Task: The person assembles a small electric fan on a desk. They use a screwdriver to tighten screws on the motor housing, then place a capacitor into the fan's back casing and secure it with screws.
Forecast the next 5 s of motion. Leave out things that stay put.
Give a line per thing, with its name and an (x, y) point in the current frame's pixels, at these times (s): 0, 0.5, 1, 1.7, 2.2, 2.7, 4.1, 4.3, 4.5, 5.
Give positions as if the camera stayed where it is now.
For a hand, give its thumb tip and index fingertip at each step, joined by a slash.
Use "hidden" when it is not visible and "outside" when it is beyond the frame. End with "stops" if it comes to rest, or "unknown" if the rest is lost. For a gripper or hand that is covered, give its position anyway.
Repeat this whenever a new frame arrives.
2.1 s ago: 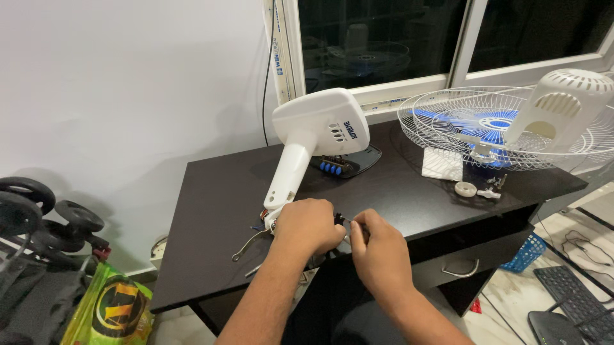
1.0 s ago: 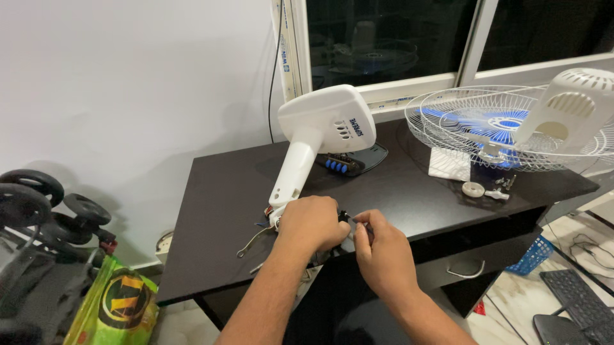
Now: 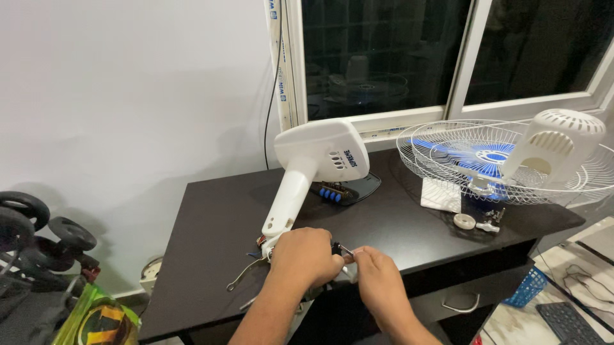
small blue screwdriver: (346, 250) (347, 250) (344, 248) (343, 248) (342, 247) (344, 247) hidden hidden hidden (357, 238)
right hand: (357, 250)/(344, 261) (356, 254)/(346, 262) (349, 252)/(347, 259) (351, 248)/(342, 259) (348, 248)/(346, 253) (352, 247)/(349, 255) (344, 248)/(341, 256) (344, 249)/(344, 255) (347, 247)/(345, 257) (343, 241)/(341, 256)

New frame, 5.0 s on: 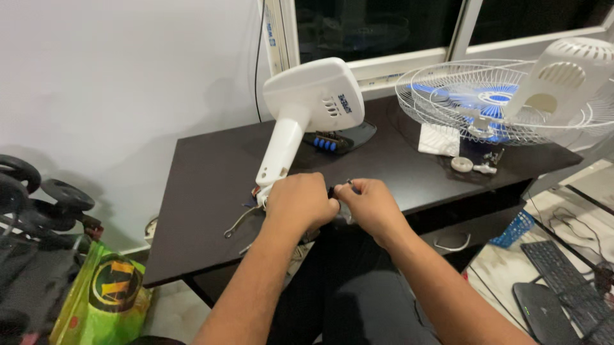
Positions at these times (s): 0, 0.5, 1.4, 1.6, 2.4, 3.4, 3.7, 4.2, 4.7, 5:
small blue screwdriver: (350, 183) (352, 187) (350, 184) (356, 180) (354, 176) hidden hidden hidden (416, 170) (416, 170)
left hand: (333, 202)/(317, 196) (330, 204)/(314, 204) (330, 199)/(317, 194) (327, 199)/(316, 194) (327, 199)/(316, 196) (327, 191)/(315, 195) (327, 196)/(319, 195) (323, 198)/(315, 199) stops
right hand: (336, 187)/(335, 202) (337, 189)/(336, 200) (338, 190)/(340, 200) (335, 190)/(336, 198) (334, 190)/(334, 201) (352, 192)/(358, 192) (373, 163)/(379, 165) (393, 150)/(394, 154) (457, 173)/(455, 165) (528, 163)/(528, 165)

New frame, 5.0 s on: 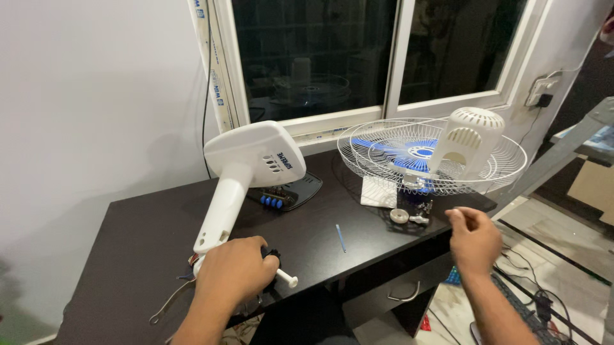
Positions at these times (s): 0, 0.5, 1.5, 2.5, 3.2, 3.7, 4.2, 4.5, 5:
black gearbox cover with white knob shaft: (277, 268) (276, 269) (277, 269) (279, 262) (302, 253) (305, 247) (351, 215) (350, 218) (356, 218)
small white plastic gear: hidden hidden hidden hidden (296, 245) (300, 237) (348, 205) (347, 204) hidden
left hand: (265, 262)/(261, 260) (265, 261)/(260, 261) (263, 248)/(260, 259) (260, 240)/(260, 247) (256, 241)/(259, 247) (253, 241)/(259, 247) stops
right hand: (454, 211)/(455, 211) (432, 212)/(435, 208) (415, 246)/(421, 244) (288, 270)/(285, 252) (304, 249)/(304, 249) (309, 253)/(307, 245) (352, 219)/(346, 209) (351, 225)/(346, 211) (358, 220)/(357, 203)

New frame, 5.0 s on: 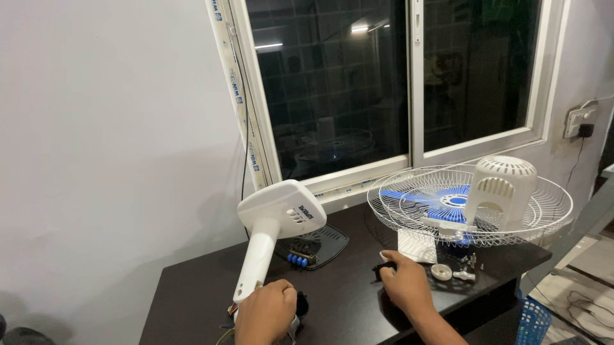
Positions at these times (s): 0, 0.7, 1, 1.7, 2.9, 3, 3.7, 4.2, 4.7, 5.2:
white fan stand with motor: (262, 245) (261, 247) (260, 247) (260, 248) (265, 252) (263, 252) (125, 225) stops
black gearbox cover with white knob shaft: (384, 268) (386, 260) (381, 264) (379, 266) (242, 253) stops
left hand: (284, 292)/(291, 296) (284, 291)/(290, 294) (282, 290)/(289, 291) (280, 289)/(284, 287) (278, 285)/(285, 282) (278, 285)/(284, 280) (308, 284)/(286, 252) (221, 304)/(203, 247) (190, 283)/(166, 227) (230, 275)/(213, 212)
right hand: (386, 270)/(384, 252) (399, 257)/(400, 249) (400, 256)/(400, 247) (392, 255)/(398, 256) (410, 265)/(410, 265) (411, 275)/(410, 273) outside outside outside outside

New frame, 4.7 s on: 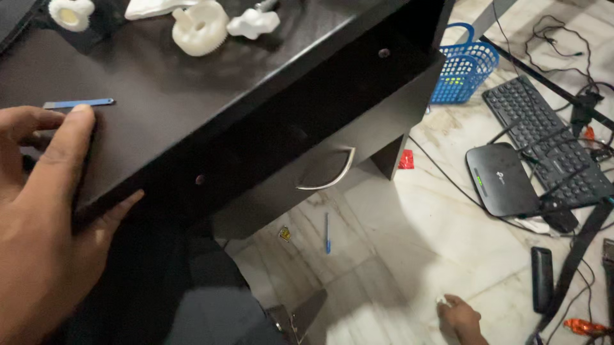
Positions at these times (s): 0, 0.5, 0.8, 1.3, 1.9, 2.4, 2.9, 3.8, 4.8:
white fan stand with motor: (30, 114) (30, 114) (30, 114) (30, 114) (30, 114) (30, 114) (30, 114) (146, 149) (112, 158)
small white plastic gear: (441, 301) (416, 298) (399, 296) (364, 292) (227, 191) (273, 164) (301, 184) (343, 183) (343, 183)
left hand: (134, 192)/(85, 115) (182, 182)/(147, 95) (190, 177)/(167, 80) (267, 212)/(270, 157) (237, 244)/(237, 202) (225, 276)/(223, 234) (255, 280)/(253, 257) (161, 249)/(149, 235) (139, 256)/(148, 241)
right hand: (434, 298)/(445, 292) (432, 308)/(439, 306) (399, 287)/(411, 281) (374, 290)/(380, 276) (299, 192)/(307, 176) (295, 166)/(304, 161) (323, 184)/(331, 180) (227, 215)/(238, 207) (238, 207)/(246, 207)

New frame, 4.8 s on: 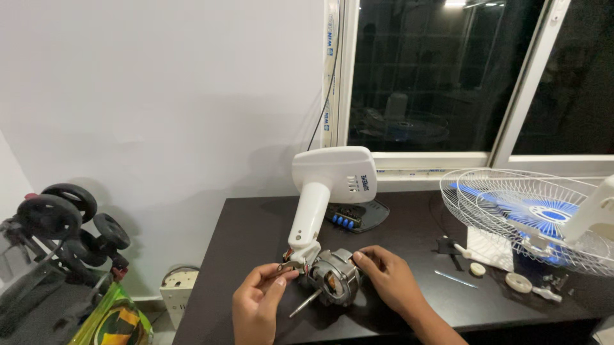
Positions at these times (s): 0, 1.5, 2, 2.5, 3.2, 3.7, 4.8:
white fan stand with motor: (313, 203) (323, 210) (324, 206) (344, 216) (343, 224) (336, 226) (337, 233)
left hand: (280, 278)/(284, 267) (290, 283)/(276, 268) (304, 286)/(279, 262) (278, 274)/(270, 259) (263, 270)/(238, 249) (250, 257)/(207, 253) (264, 269)/(236, 223)
right hand: (358, 256)/(359, 257) (353, 309)/(326, 273) (336, 296)/(326, 285) (341, 276)/(339, 281) (358, 258)/(355, 273) (350, 262)/(354, 283) (333, 324)/(335, 310)

